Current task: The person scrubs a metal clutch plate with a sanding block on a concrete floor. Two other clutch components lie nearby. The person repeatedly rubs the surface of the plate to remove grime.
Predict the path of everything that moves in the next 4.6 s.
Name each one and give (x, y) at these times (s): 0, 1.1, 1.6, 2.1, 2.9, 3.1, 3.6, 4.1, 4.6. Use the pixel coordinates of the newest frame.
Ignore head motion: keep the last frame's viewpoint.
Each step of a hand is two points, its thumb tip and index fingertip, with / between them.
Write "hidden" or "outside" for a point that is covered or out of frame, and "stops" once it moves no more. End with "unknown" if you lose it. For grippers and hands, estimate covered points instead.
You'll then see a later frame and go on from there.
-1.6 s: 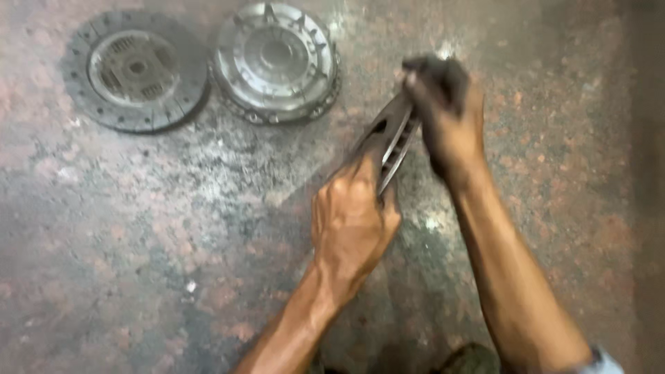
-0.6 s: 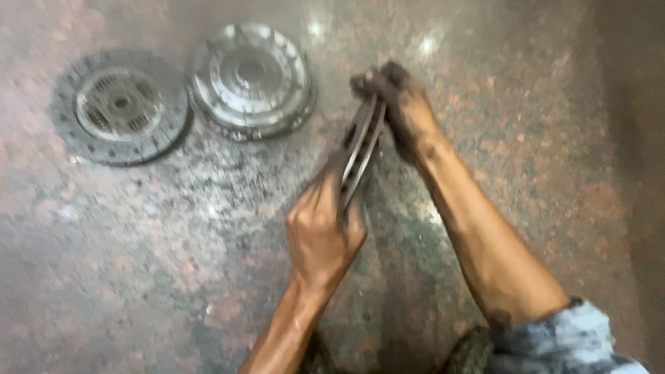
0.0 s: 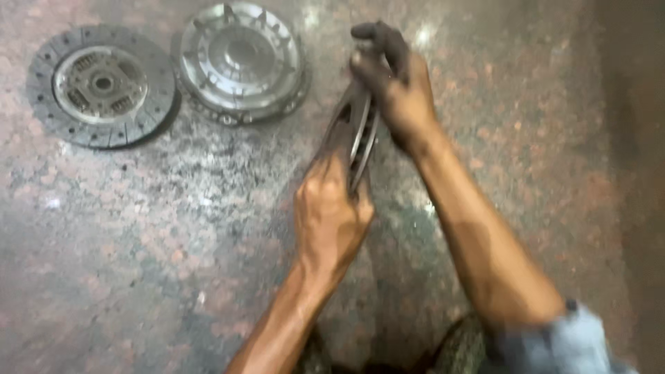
vented metal brake disc: (353, 140) (349, 138) (344, 139) (356, 133) (352, 138) (356, 126) (334, 156) (307, 147) (374, 146)
small reddish sanding block: (366, 54) (360, 112) (353, 92) (370, 62) (361, 122) (376, 60) (364, 80) (341, 65) (427, 72)
left hand: (349, 165)/(343, 132) (343, 160)/(335, 116) (346, 154)/(334, 120) (348, 160)/(341, 120) (358, 162)/(343, 124) (358, 164)/(344, 124) (316, 221)/(275, 155) (316, 185)/(260, 116) (274, 167)/(208, 92)
right hand: (354, 66)/(356, 40) (361, 103)/(360, 96) (354, 83)/(351, 62) (361, 62)/(360, 56) (362, 105)/(371, 81) (363, 67)/(368, 52) (357, 76)/(363, 80) (346, 63)/(347, 67) (419, 60)/(425, 72)

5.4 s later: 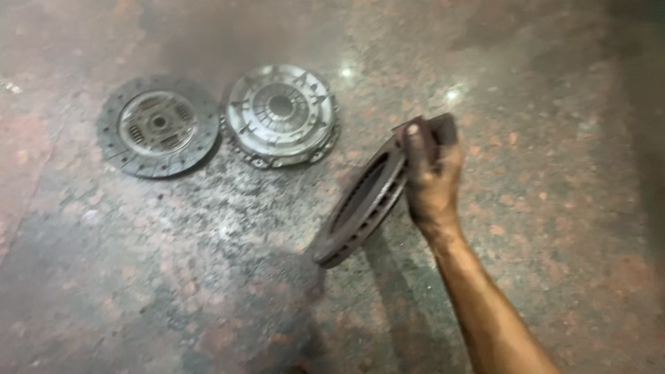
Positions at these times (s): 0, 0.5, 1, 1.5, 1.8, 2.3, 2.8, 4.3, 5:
vented metal brake disc: (364, 203) (377, 182) (386, 164) (379, 181) (373, 181) (384, 186) (366, 160) (368, 179) (372, 171)
small reddish sanding block: (414, 133) (392, 161) (415, 104) (395, 137) (388, 138) (402, 107) (379, 153) (359, 157) (391, 112)
left hand: (355, 208)/(306, 128) (373, 187)/(369, 150) (378, 196)/(372, 159) (380, 195)/(372, 158) (378, 202)/(370, 161) (375, 219)/(367, 186) (381, 200)/(377, 162) (369, 191)/(362, 155) (364, 204)/(358, 164)
right hand: (417, 125)/(419, 135) (396, 131)/(398, 127) (405, 114)/(404, 106) (393, 138)/(394, 130) (390, 136)/(387, 136) (402, 99)/(403, 106) (384, 144)/(392, 111) (371, 125)/(376, 96) (381, 120)/(385, 89)

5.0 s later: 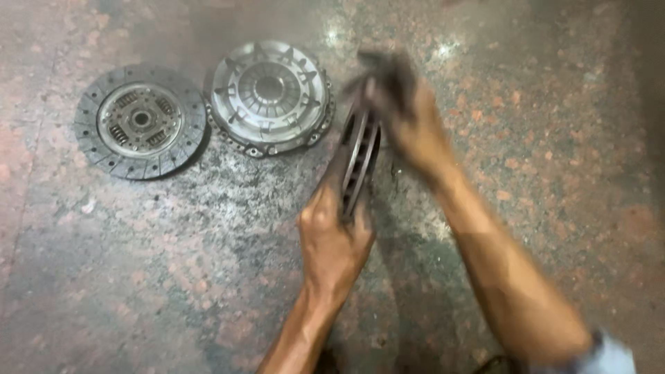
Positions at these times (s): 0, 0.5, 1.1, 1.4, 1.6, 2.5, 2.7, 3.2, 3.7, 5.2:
vented metal brake disc: (359, 156) (351, 185) (347, 173) (354, 177) (358, 169) (340, 168) (336, 159) (334, 144) (342, 152) (329, 155)
small reddish sanding block: (370, 91) (338, 167) (336, 130) (362, 105) (368, 99) (363, 163) (354, 142) (354, 153) hidden hidden
left hand: (354, 190)/(343, 149) (352, 197)/(341, 161) (351, 185)/(343, 148) (363, 199)/(356, 163) (355, 204)/(355, 159) (324, 125)/(317, 86) (315, 123)/(305, 89) (319, 116)/(312, 82) (318, 112)/(310, 83) (303, 113)/(298, 89)
right hand: (360, 101)/(362, 66) (351, 99)/(349, 69) (342, 122)/(340, 110) (356, 100)/(349, 85) (365, 103)/(359, 75) (345, 138)/(350, 144) (339, 123)/(342, 135) (345, 106)/(351, 124) (340, 100)/(348, 109) (330, 102)/(335, 110)

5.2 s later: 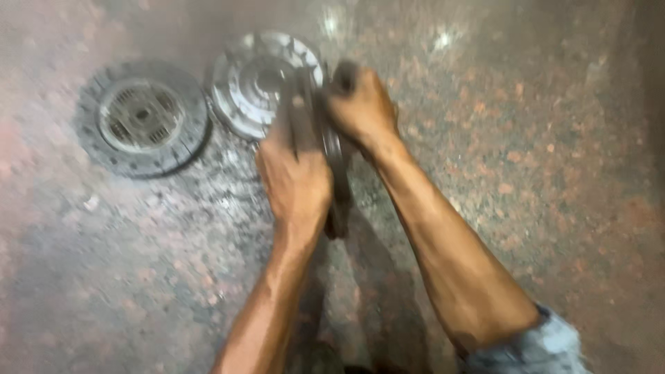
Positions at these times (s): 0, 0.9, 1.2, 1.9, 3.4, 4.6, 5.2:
vented metal brake disc: (327, 151) (347, 138) (345, 151) (323, 172) (369, 171) (309, 189) (124, 320)
small reddish sanding block: hidden (368, 162) hidden hidden hidden (335, 201) (156, 312)
left hand: (298, 110)/(294, 84) (318, 107)/(315, 75) (322, 106)/(320, 78) (315, 179)/(277, 157) (348, 89)/(343, 73) (256, 158)/(277, 142) (5, 345)/(64, 283)
right hand: (329, 95)/(336, 103) (352, 132)/(358, 130) (346, 106)/(351, 116) (318, 121)/(326, 105) (367, 129)/(366, 132) (319, 195)/(321, 186) (136, 313)/(130, 300)

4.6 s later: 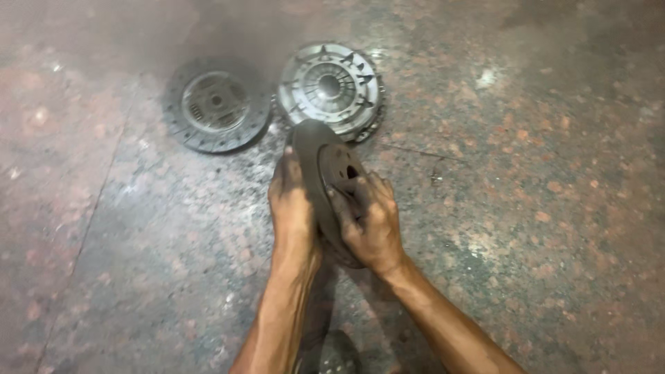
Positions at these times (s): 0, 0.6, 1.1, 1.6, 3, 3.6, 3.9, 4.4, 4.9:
vented metal brake disc: (327, 187) (158, 271) (177, 272) (144, 307) (131, 291) (129, 293) (130, 288) (133, 292) (143, 287)
small reddish sanding block: (349, 199) (185, 268) hidden hidden (62, 223) (139, 278) (144, 280) hidden hidden
left hand: (287, 152)/(306, 144) (73, 267)/(117, 233) (87, 247)/(96, 217) (36, 275)/(33, 253) outside/(27, 244) outside/(34, 246) outside/(4, 236) outside/(32, 235) outside/(20, 216)
right hand: (335, 193)/(339, 184) (169, 266)/(167, 253) (143, 204)/(152, 180) (102, 228)/(112, 217) (69, 244)/(69, 221) (96, 290)/(105, 279) (98, 280)/(99, 259) (75, 256)/(82, 238) (98, 246)/(111, 236)

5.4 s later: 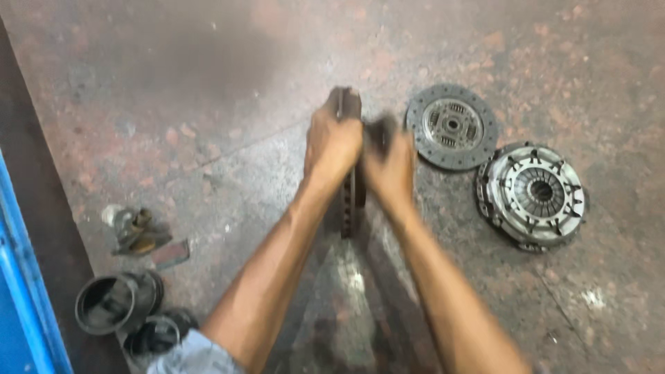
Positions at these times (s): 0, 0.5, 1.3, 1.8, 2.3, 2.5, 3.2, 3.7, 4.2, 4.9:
vented metal brake disc: (352, 177) (357, 172) (355, 159) (353, 170) (356, 156) (359, 168) (357, 167) (348, 158) (348, 147) (347, 151)
small reddish sanding block: hidden hidden (373, 163) (374, 161) (375, 159) (373, 160) (369, 161) (365, 162) (367, 111) (365, 166)
left hand: (349, 88)/(341, 86) (354, 85)/(350, 77) (348, 89)/(348, 84) (331, 99)/(335, 97) (348, 91)/(343, 86) (353, 93)/(352, 87) (343, 93)/(345, 87) (337, 88)/(336, 83) (330, 155)/(341, 130) (346, 90)/(354, 100)
right hand: (364, 134)/(370, 127) (365, 126)/(373, 123) (364, 156)/(370, 150) (353, 126)/(361, 123) (366, 151)/(374, 145) (364, 130)/(373, 129) (361, 124)/(372, 121) (358, 146)/(367, 143) (361, 107)/(366, 105) (355, 143)/(363, 148)

